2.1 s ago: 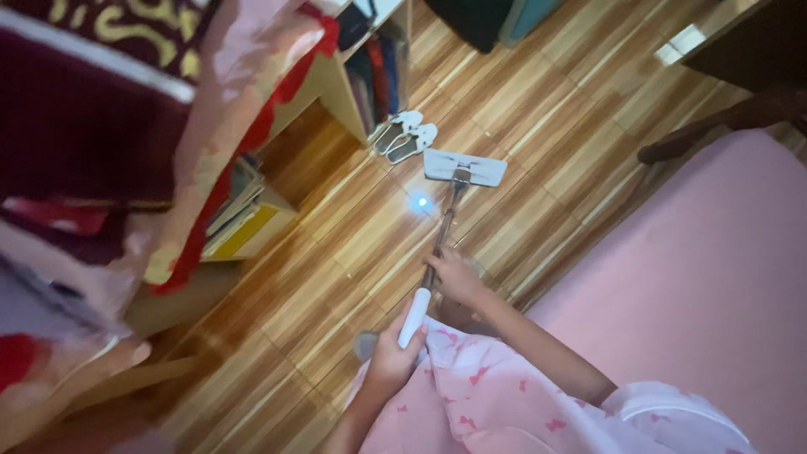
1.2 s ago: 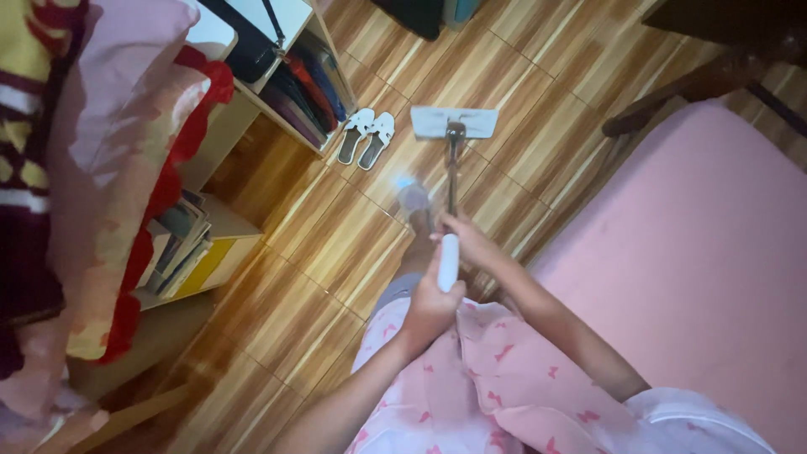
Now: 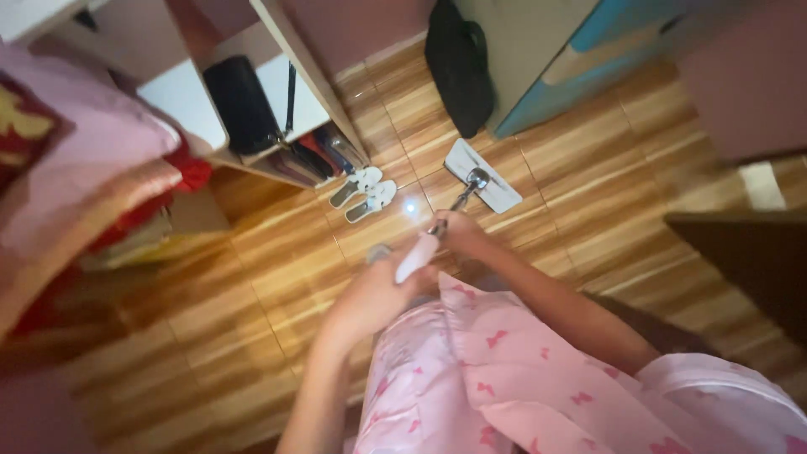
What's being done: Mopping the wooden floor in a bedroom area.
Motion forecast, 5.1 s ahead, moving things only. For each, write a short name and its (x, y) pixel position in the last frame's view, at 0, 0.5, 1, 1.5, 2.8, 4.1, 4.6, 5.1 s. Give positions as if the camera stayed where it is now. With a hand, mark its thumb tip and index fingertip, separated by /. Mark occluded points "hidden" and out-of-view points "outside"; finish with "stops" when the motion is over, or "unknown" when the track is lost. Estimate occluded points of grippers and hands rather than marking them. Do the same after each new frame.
flat mop with metal pole and white handle: (455, 207) (421, 208) (425, 152) (444, 228) (428, 174) (423, 157) (449, 246) (439, 182)
left hand: (432, 274)/(421, 251) (456, 311)/(432, 290) (456, 217)/(443, 203) (481, 333)/(453, 306) (448, 232)/(455, 225) (465, 212)/(434, 205) (480, 357)/(457, 316) (469, 282)/(458, 246)
right hand: (429, 239)/(434, 235) (425, 249)/(412, 233) (450, 214)/(431, 181) (449, 295)/(450, 294) (442, 231)/(425, 212) (435, 193)/(433, 198) (461, 311)/(453, 308) (452, 237)/(448, 230)

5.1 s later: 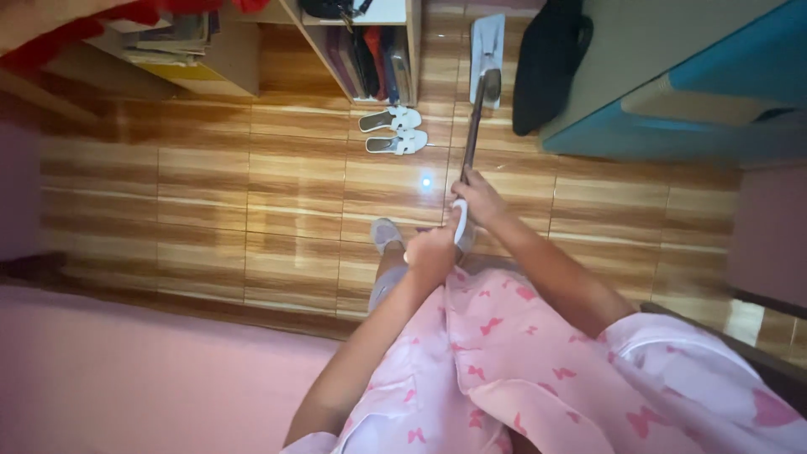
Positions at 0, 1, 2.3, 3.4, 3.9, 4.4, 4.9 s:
flat mop with metal pole and white handle: (472, 141) (468, 131) (429, 166) (447, 210) (523, 224) (472, 231) (500, 237)
left hand: (445, 245)/(455, 207) (473, 227)/(471, 188) (416, 273)/(397, 249) (344, 252)/(360, 232) (452, 267)/(457, 244) (370, 278)/(384, 248) (416, 257)/(427, 235)
right hand: (453, 201)/(453, 193) (468, 182)/(463, 174) (411, 235)/(414, 227) (401, 230)/(403, 225) (478, 242)/(487, 234) (433, 250)/(439, 249) (458, 257)/(482, 231)

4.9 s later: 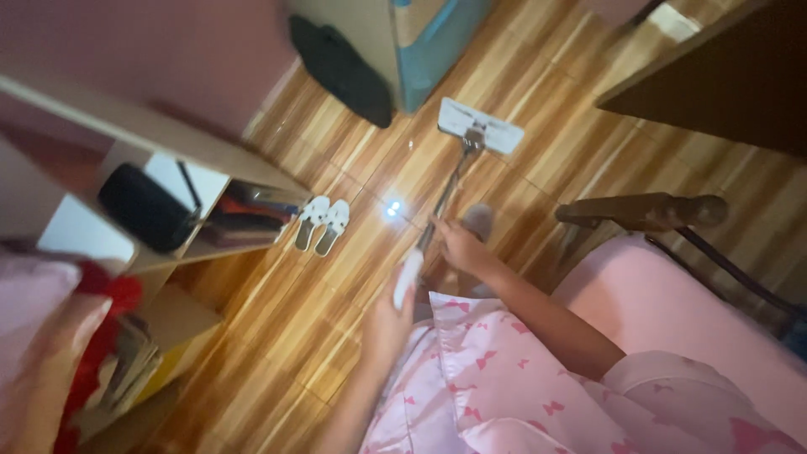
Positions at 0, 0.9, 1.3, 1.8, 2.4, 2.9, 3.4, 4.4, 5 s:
flat mop with metal pole and white handle: (443, 202) (439, 221) (457, 196) (523, 93) (569, 75) (617, 13) (537, 76) (488, 110) (437, 126)
left hand: (411, 287)/(400, 265) (413, 316)/(397, 291) (449, 284)/(434, 263) (510, 158)/(493, 153) (550, 155)/(530, 128) (612, 89)/(598, 65) (506, 150)/(499, 159) (457, 198)/(477, 201) (388, 219)/(401, 238)
right hand: (443, 243)/(432, 211) (424, 288)/(419, 274) (450, 250)/(441, 233) (514, 161)/(511, 119) (541, 146)/(528, 129) (592, 110)/(585, 73) (502, 155)/(493, 119) (468, 175)/(457, 158) (408, 191)/(412, 165)

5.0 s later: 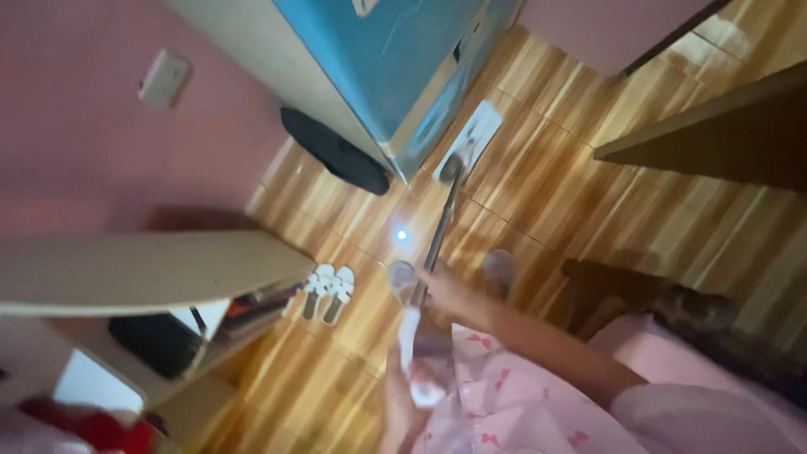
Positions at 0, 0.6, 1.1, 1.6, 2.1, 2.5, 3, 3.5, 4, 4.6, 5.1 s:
flat mop with metal pole and white handle: (436, 240) (455, 166) (413, 231) (506, 158) (529, 187) (586, 207) (593, 194) (561, 205) (559, 203) (473, 301) (534, 277)
left hand: (393, 345)/(407, 369) (416, 228)/(433, 239) (353, 316)/(364, 327) (464, 226)/(452, 212) (464, 266)/(456, 245) (510, 311)/(525, 276) (512, 288)/(541, 248) (501, 302)/(522, 262) (487, 285)/(511, 249) (375, 365)/(410, 328) (445, 324)/(457, 303)
right hand: (411, 302)/(414, 273) (456, 253)/(469, 218) (374, 300)/(367, 281) (468, 226)/(478, 194) (476, 240)/(484, 197) (528, 242)/(521, 237) (551, 216)/(549, 206) (510, 244)/(509, 228) (505, 252)/(511, 231) (420, 300)/(434, 293) (473, 291)/(493, 277)

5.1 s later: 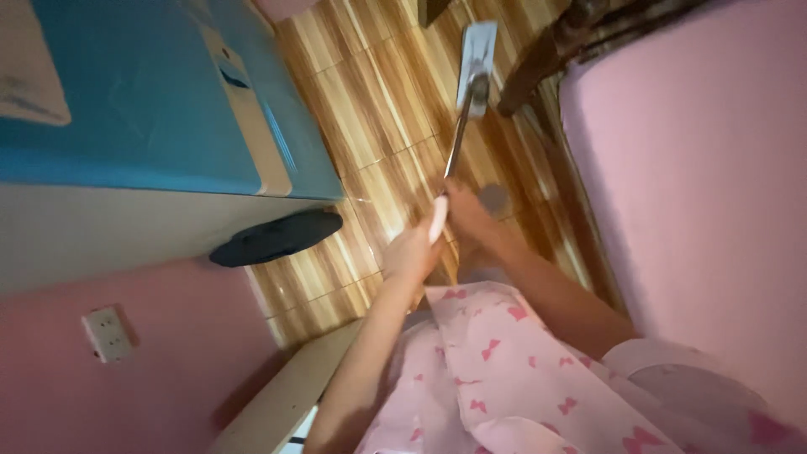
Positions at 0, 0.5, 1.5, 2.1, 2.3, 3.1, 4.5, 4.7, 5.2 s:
flat mop with metal pole and white handle: (456, 143) (383, 246) (422, 188) (409, 79) (420, 119) (406, 80) (320, 26) (316, 64) (323, 37)
left hand: (440, 243)/(432, 221) (392, 361)/(364, 334) (467, 279)/(433, 269) (446, 142)/(419, 141) (469, 196)/(441, 195) (461, 135)/(429, 131) (360, 78)/(336, 86) (347, 125)/(323, 134) (392, 76)/(367, 90)
right hand: (443, 203)/(444, 178) (381, 315)/(382, 301) (443, 248)/(439, 250) (422, 136)/(415, 124) (434, 173)/(434, 178) (432, 120)/(420, 115) (360, 92)/(340, 80) (356, 133)/(349, 130) (370, 86)/(358, 84)

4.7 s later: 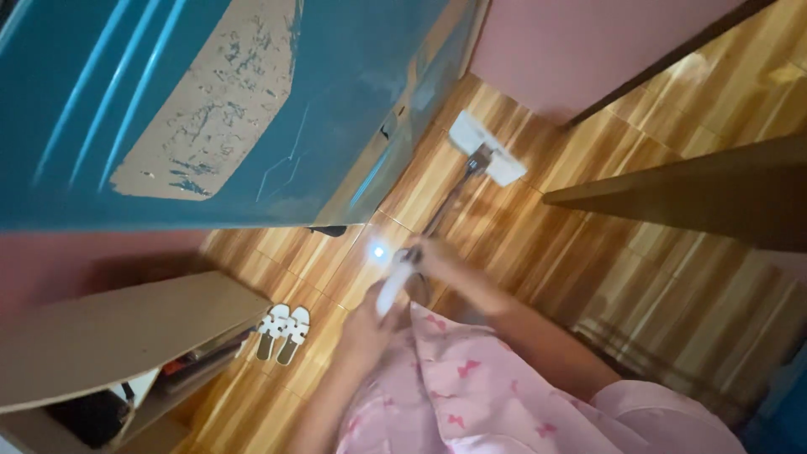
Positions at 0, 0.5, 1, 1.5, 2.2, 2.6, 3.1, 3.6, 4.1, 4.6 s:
flat mop with metal pole and white handle: (441, 212) (469, 198) (463, 265) (419, 431) (325, 393) (267, 369) (190, 375) (34, 328) outside outside
left hand: (399, 306)/(382, 279) (467, 305)/(443, 282) (483, 374)/(456, 358) outside (403, 453)/(373, 452) (328, 415)/(302, 410) outside/(172, 427) outside outside outside
right hand: (411, 263)/(410, 254) (456, 248)/(452, 236) (459, 318)/(460, 301) outside (377, 410)/(342, 406) (343, 388)/(307, 370) (226, 371)/(209, 375) (48, 271)/(31, 277) outside outside

